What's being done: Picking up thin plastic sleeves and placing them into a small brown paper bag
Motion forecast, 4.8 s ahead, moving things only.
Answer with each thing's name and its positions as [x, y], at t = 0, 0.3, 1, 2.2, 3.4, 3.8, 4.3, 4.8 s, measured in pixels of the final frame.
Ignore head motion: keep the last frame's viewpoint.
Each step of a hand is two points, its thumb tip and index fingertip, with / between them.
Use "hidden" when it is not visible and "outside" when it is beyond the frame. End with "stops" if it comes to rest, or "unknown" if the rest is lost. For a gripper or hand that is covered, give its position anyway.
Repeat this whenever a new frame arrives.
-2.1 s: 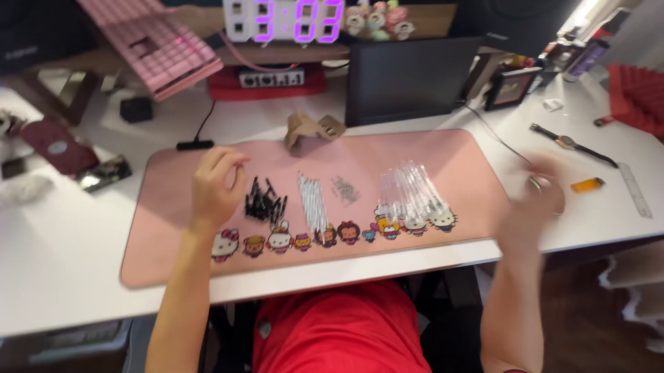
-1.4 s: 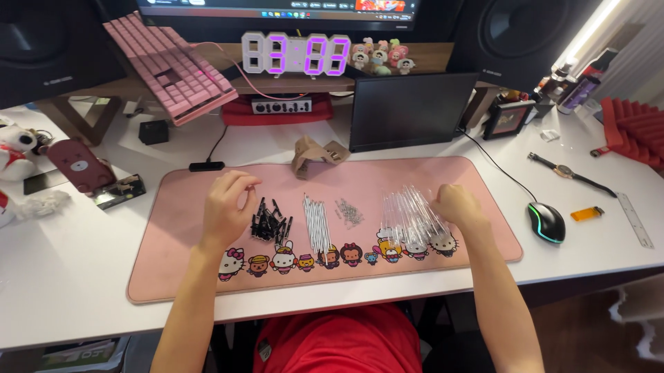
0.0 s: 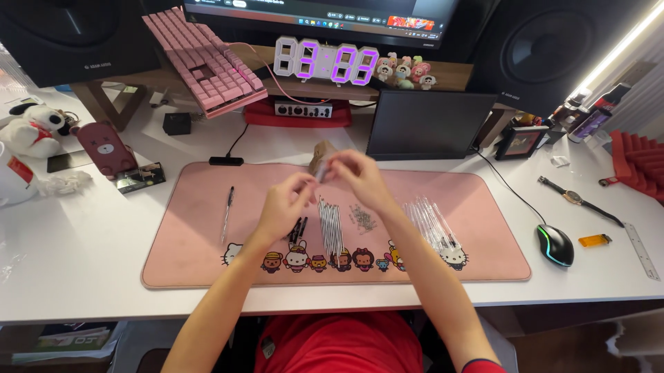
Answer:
clear plastic pen barrel: [320, 176] [290, 150] [290, 151] [351, 169] hidden [364, 185] [362, 184] [341, 189]
brown printed cloth sock: [323, 155] [323, 155] [328, 159] [360, 197] [359, 208] [366, 204] [356, 206] [372, 196]
left hand: [315, 186]/[319, 183] [287, 171]/[289, 170] [287, 172]/[288, 172] [336, 187]/[338, 186] [340, 198]/[343, 204] [345, 200]/[346, 197] [334, 198]/[335, 198] [335, 193]/[330, 193]
right hand: [329, 165]/[324, 161] [340, 171]/[334, 138] [319, 163]/[334, 142] [332, 180]/[339, 157] [336, 197]/[338, 183] [345, 195]/[349, 189] [334, 204]/[336, 183] [348, 203]/[359, 185]

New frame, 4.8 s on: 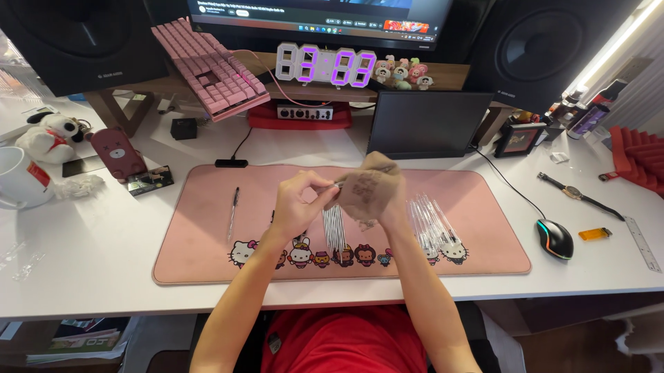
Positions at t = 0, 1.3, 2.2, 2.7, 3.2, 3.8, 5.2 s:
clear plastic pen barrel: [340, 183] [344, 182] [342, 179] [341, 183] [357, 176] [352, 178] [326, 176]
left hand: [335, 188]/[330, 188] [331, 188]/[326, 186] [331, 186]/[330, 181] [332, 186]/[332, 189] [337, 188]/[334, 192] [332, 187]/[329, 178] [325, 183]/[323, 173]
right hand: [349, 199]/[358, 181] [341, 199]/[354, 175] [347, 183]/[364, 178] [343, 187]/[357, 178] [332, 196]/[341, 182] [337, 196]/[346, 175] [344, 194]/[350, 181]

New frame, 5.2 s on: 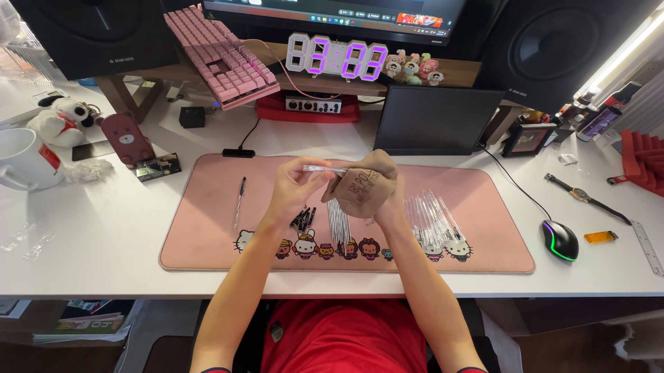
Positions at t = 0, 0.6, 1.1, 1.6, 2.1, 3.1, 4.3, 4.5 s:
clear plastic pen barrel: [334, 169] [300, 158] [324, 168] [348, 177] [353, 176] [369, 171] [356, 180] [357, 177]
brown printed cloth sock: [364, 185] [364, 183] [358, 189] [372, 181] [359, 188] [374, 182] [392, 175] [392, 177]
left hand: [334, 176]/[331, 166] [295, 153]/[313, 149] [345, 181]/[337, 181] [343, 185]/[345, 183] [343, 183]/[347, 185] [343, 188]/[344, 185] [345, 191]/[346, 194] [344, 185]/[347, 188]
right hand: [351, 188]/[357, 175] [345, 195]/[350, 185] [348, 193]/[349, 187] [338, 202]/[348, 177] [347, 195]/[354, 187] [339, 176]/[352, 165] [391, 147]/[391, 173] [404, 167]/[405, 179]

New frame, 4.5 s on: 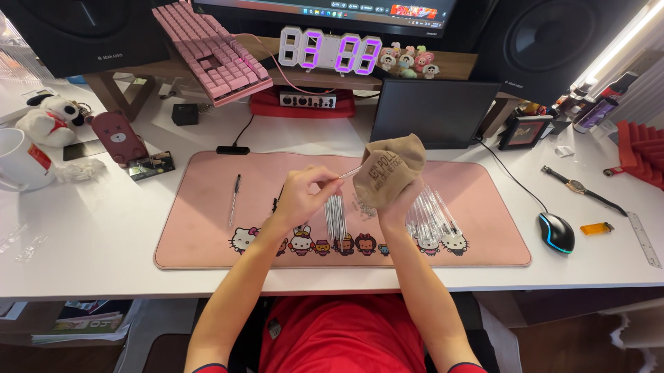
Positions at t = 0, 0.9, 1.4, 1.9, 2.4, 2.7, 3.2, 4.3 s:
clear plastic pen barrel: [353, 172] [351, 174] [362, 159] [363, 158] [331, 178] [318, 175] [319, 178] [331, 177]
brown printed cloth sock: [388, 172] [387, 172] [357, 182] [365, 179] [353, 205] stops
left hand: [339, 181]/[342, 184] [337, 180]/[342, 189] [337, 178]/[339, 182] [339, 180]/[335, 193] [330, 177]/[339, 172] [310, 161]/[315, 165] [308, 161]/[306, 165] [337, 181]/[336, 177]
right hand: [400, 161]/[400, 173] [392, 166]/[399, 176] [350, 173]/[346, 173] [353, 169]/[352, 175] [360, 174]/[359, 180] [360, 174]/[359, 179] [362, 171]/[360, 176] [363, 166]/[362, 168]

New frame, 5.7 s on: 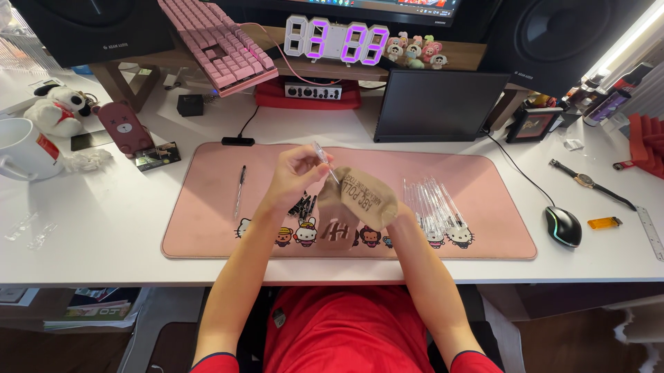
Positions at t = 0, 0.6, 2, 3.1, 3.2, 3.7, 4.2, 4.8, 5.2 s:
clear plastic pen barrel: [328, 166] [327, 166] [282, 135] [293, 145] [293, 146] [295, 146] [305, 146] [334, 165] [339, 176]
brown printed cloth sock: [353, 203] [354, 207] [363, 109] [330, 142] stops
left hand: [333, 167]/[331, 161] [328, 162]/[328, 156] [275, 130]/[294, 133] [288, 150]/[300, 134] [288, 150]/[301, 133] [290, 152]/[302, 135] [299, 152]/[314, 138] [326, 169]/[336, 158] [334, 176]/[344, 174]
right hand: [366, 154]/[364, 153] [366, 152]/[363, 149] [366, 102]/[359, 87] [360, 183]/[365, 181] [361, 183]/[367, 180] [358, 186]/[363, 183] [371, 144]/[367, 150] [376, 147]/[372, 148] [378, 149]/[377, 146]

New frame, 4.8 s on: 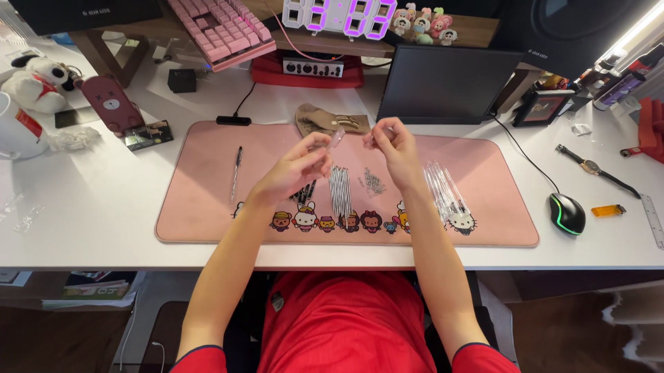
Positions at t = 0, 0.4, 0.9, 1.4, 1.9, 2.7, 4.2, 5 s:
clear plastic pen barrel: [331, 147] [337, 159] [335, 156] [340, 156] [339, 156] [339, 156] [365, 141] [333, 174]
left hand: [323, 151]/[333, 139] [331, 159]/[342, 157] [328, 158]/[336, 158] [331, 160]/[338, 161] [331, 160]/[339, 161] [331, 160]/[340, 160] [299, 133]/[343, 158] [336, 164]/[349, 165]
right hand: [376, 129]/[372, 129] [378, 130]/[377, 128] [375, 130]/[378, 128] [366, 136]/[370, 134] [360, 140]/[364, 137] [355, 142]/[359, 140] [395, 123]/[392, 115] [345, 152]/[340, 135]

